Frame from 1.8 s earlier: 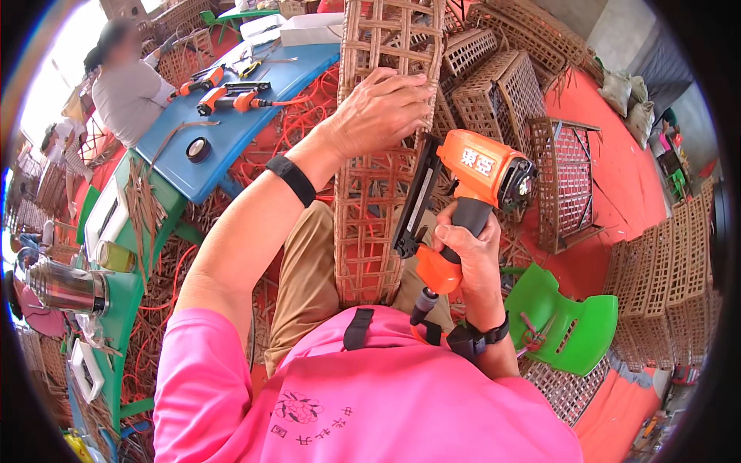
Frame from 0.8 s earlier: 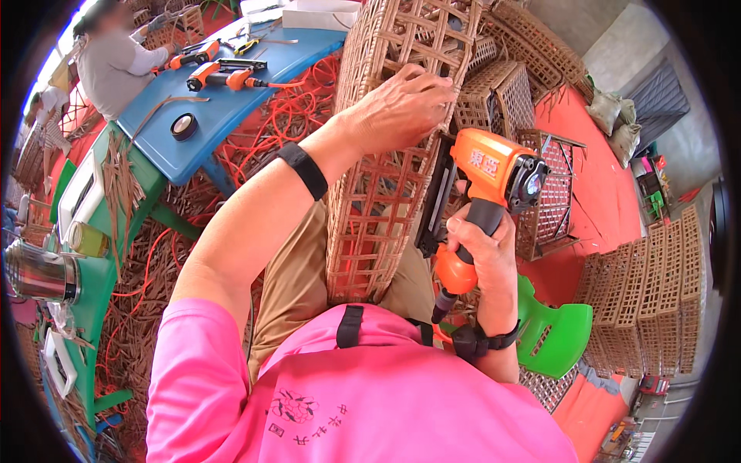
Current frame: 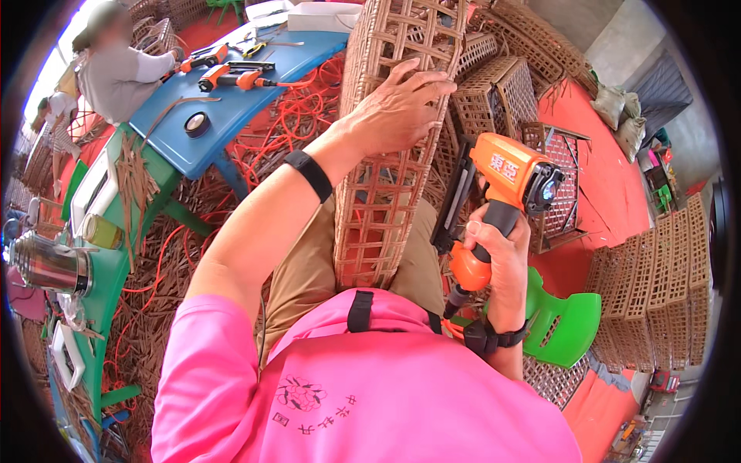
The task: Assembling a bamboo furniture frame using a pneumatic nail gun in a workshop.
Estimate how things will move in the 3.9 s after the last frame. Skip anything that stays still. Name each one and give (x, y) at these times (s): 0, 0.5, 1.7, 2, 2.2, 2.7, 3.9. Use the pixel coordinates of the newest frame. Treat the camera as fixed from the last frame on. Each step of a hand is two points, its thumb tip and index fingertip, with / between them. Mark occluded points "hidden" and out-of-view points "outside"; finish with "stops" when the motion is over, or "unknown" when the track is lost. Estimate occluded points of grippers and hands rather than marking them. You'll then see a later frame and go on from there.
orange pneumatic nail gun: (498, 199) (466, 221) (483, 233) (519, 236) (533, 249) (509, 273) (473, 263)
woven bamboo lattice frame: (396, 133) (392, 158) (389, 127) (390, 138) (400, 153) (417, 184) (413, 182)
left hand: (430, 119)/(428, 117) (344, 186)/(326, 161) (351, 197)/(338, 187) (361, 154)/(344, 143) (379, 168)/(360, 153) (419, 183)/(394, 152) (396, 198)/(399, 188)
right hand: (472, 224)/(477, 225) (445, 260)/(455, 252) (461, 269)/(470, 260) (488, 273)/(498, 267) (505, 288)/(515, 271) (483, 317)/(494, 283) (458, 299)/(463, 291)

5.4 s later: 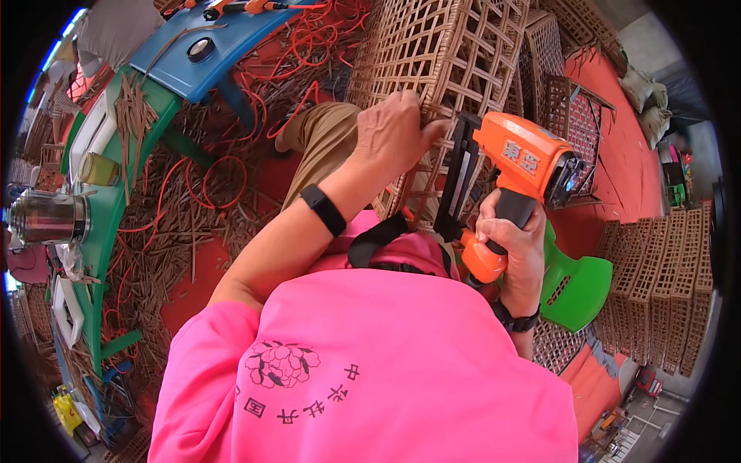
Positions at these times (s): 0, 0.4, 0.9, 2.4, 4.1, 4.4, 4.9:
orange pneumatic nail gun: (512, 183) (505, 180) (496, 178) (491, 169) (544, 192) (551, 200) (552, 217)
woven bamboo lattice frame: (438, 87) (436, 90) (434, 89) (433, 83) (443, 100) (440, 101) (446, 106)
left hand: (438, 114)/(410, 114) (440, 116)/(409, 116) (432, 118)/(404, 110) (433, 140)/(407, 138) (437, 127)/(449, 96) (429, 133)/(442, 106) (429, 131)/(444, 103)
right hand: (484, 224)/(492, 213) (479, 226)/(487, 204) (475, 222)/(480, 201) (465, 205)/(474, 208) (522, 218)/(526, 177) (530, 222)/(533, 182) (533, 236)/(533, 214)

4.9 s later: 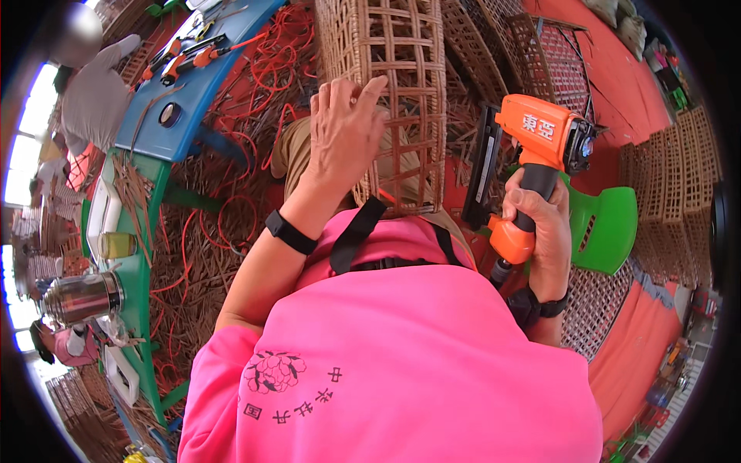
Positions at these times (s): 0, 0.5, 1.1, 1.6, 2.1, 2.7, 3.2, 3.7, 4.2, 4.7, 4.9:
orange pneumatic nail gun: (533, 160) (517, 194) (515, 199) (507, 197) (500, 195) (494, 201) (493, 194) (491, 177) (499, 166) stops
left hand: (382, 117)/(383, 85) (427, 123)/(442, 102) (417, 109)/(436, 103) (428, 106)/(438, 100) (425, 123)/(440, 101) (427, 130)/(439, 119) (433, 130)/(439, 115) (426, 121)/(443, 98) (427, 120)/(436, 107) (424, 120)/(429, 110) (424, 88)/(420, 80)
right hand: (515, 188)/(514, 164) (493, 228)/(503, 218) (493, 233)/(503, 225) (485, 236)/(494, 219) (480, 237)/(486, 205) (475, 242)/(482, 220) (471, 236)/(480, 211) (475, 222)/(483, 205) (481, 212)/(492, 197) (479, 202)/(486, 195) (477, 199)/(484, 195)

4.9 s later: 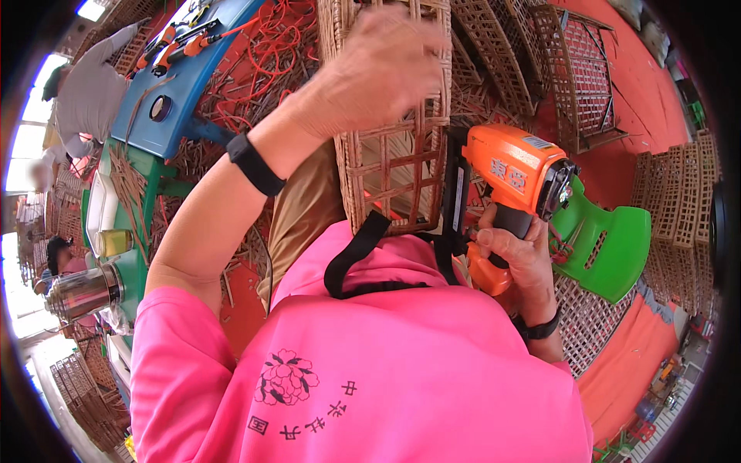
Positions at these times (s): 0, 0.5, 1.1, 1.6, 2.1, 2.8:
orange pneumatic nail gun: (507, 189) (503, 190) (532, 209) (543, 218) (534, 219) (557, 195)
woven bamboo lattice frame: (388, 98) (391, 101) (388, 99) (389, 91) (392, 86) (374, 39)
left hand: (427, 91)/(422, 79) (379, 10)/outside (436, 134)/(427, 114) (426, 124)/(442, 111) (435, 130)/(436, 123) (357, 139)/(321, 98)
right hand: (477, 229)/(487, 223) (470, 230)/(477, 196) (503, 235)/(512, 229) (515, 233)/(521, 232) (506, 239)/(512, 239) (562, 196)/(580, 189)

